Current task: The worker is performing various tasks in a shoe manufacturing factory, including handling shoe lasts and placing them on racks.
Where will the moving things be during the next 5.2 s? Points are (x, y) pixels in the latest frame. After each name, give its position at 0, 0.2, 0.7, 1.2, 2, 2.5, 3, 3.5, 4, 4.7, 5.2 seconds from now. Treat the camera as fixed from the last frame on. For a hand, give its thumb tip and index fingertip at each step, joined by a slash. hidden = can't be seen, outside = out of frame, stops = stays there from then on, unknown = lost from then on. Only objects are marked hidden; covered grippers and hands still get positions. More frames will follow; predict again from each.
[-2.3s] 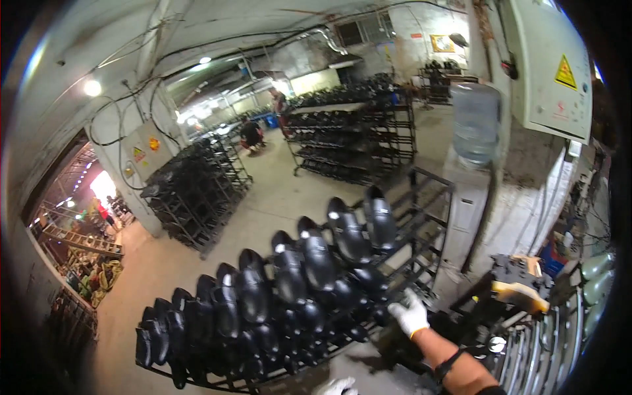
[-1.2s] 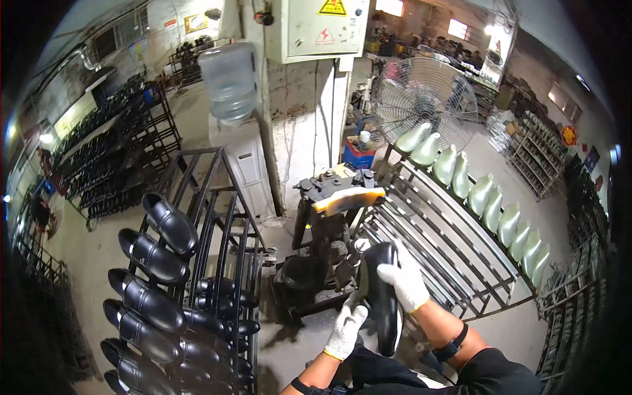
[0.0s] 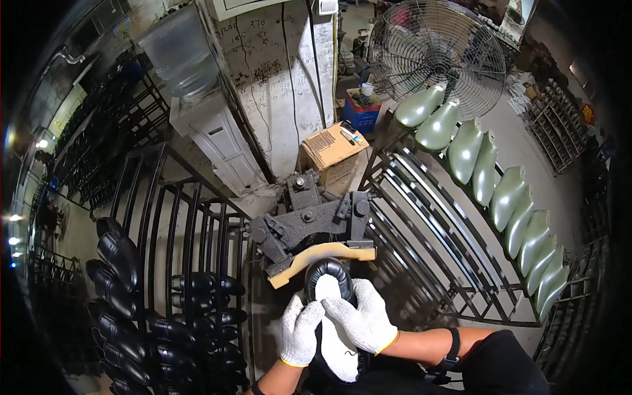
black leather shoe: (334, 316) (335, 324) (331, 319) (308, 357) (180, 297) (170, 294) stops
black leather shoe: hidden hidden hidden hidden hidden (188, 332) (268, 365) (379, 356) (334, 370) (313, 373) (334, 340)
green shoe last: hidden hidden hidden (344, 328) (344, 328) (342, 314) (378, 329) (511, 322) (509, 310) stops
left hand: (315, 304)/(317, 290) (316, 307)/(317, 294) (318, 308)/(317, 295) (299, 384)/(296, 363) (167, 283)/(161, 286) (169, 311)/(171, 318) (248, 370)/(257, 353) (363, 357)/(367, 336) (324, 372)/(324, 359) (308, 380)/(306, 367) (331, 354)/(316, 328)
right hand: (327, 297)/(328, 294) (327, 304)/(334, 296) (338, 305)/(344, 293) outside/(303, 366) (340, 327)/(342, 328) (336, 304)/(351, 241) (384, 332)/(377, 328) (496, 316)/(495, 318) (366, 310)/(375, 298) (332, 269)/(331, 275) (329, 345)/(356, 300)

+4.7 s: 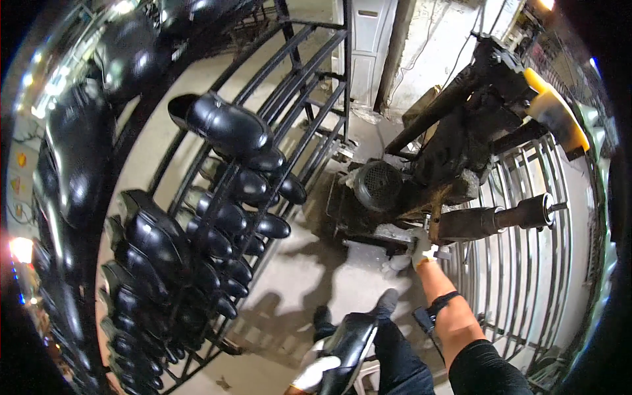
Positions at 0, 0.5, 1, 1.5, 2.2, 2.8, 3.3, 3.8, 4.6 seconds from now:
black leather shoe: (348, 351) (472, 320) (546, 263) (529, 265) (553, 275) (525, 292) (358, 375) (185, 182) hidden
green shoe last: hidden hidden hidden hidden hidden hidden (531, 232) (531, 232) (534, 278)
left hand: (339, 360)/(339, 338) (455, 343)/(441, 292) (472, 283)/(474, 261) (532, 219)/(514, 208) (525, 251)/(516, 224) (514, 310)/(510, 299) (356, 383)/(341, 353) (163, 168)/(158, 171) (196, 322)/(221, 291)
right hand: (422, 228)/(418, 235) (478, 325)/(515, 269) (561, 245)/(587, 173) (567, 221)/(563, 191) (563, 241)/(552, 235) (537, 301)/(548, 278) (351, 345)/(339, 306) (424, 306)/(428, 305) (536, 269)/(527, 242)

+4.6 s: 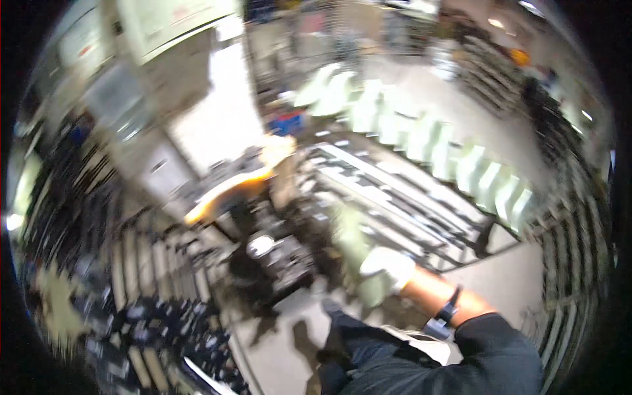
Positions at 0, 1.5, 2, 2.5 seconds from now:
black leather shoe: (205, 378) (307, 268) (294, 285) (299, 282)
green shoe last: (357, 252) (493, 240) stops
left hand: (207, 391)/(208, 374) (277, 298)/(279, 283) (274, 279)/(274, 269) (280, 277)/(280, 266)
right hand: (356, 245)/(347, 229) (277, 263)/(266, 206) (283, 272)/(288, 263) (293, 269)/(300, 258)

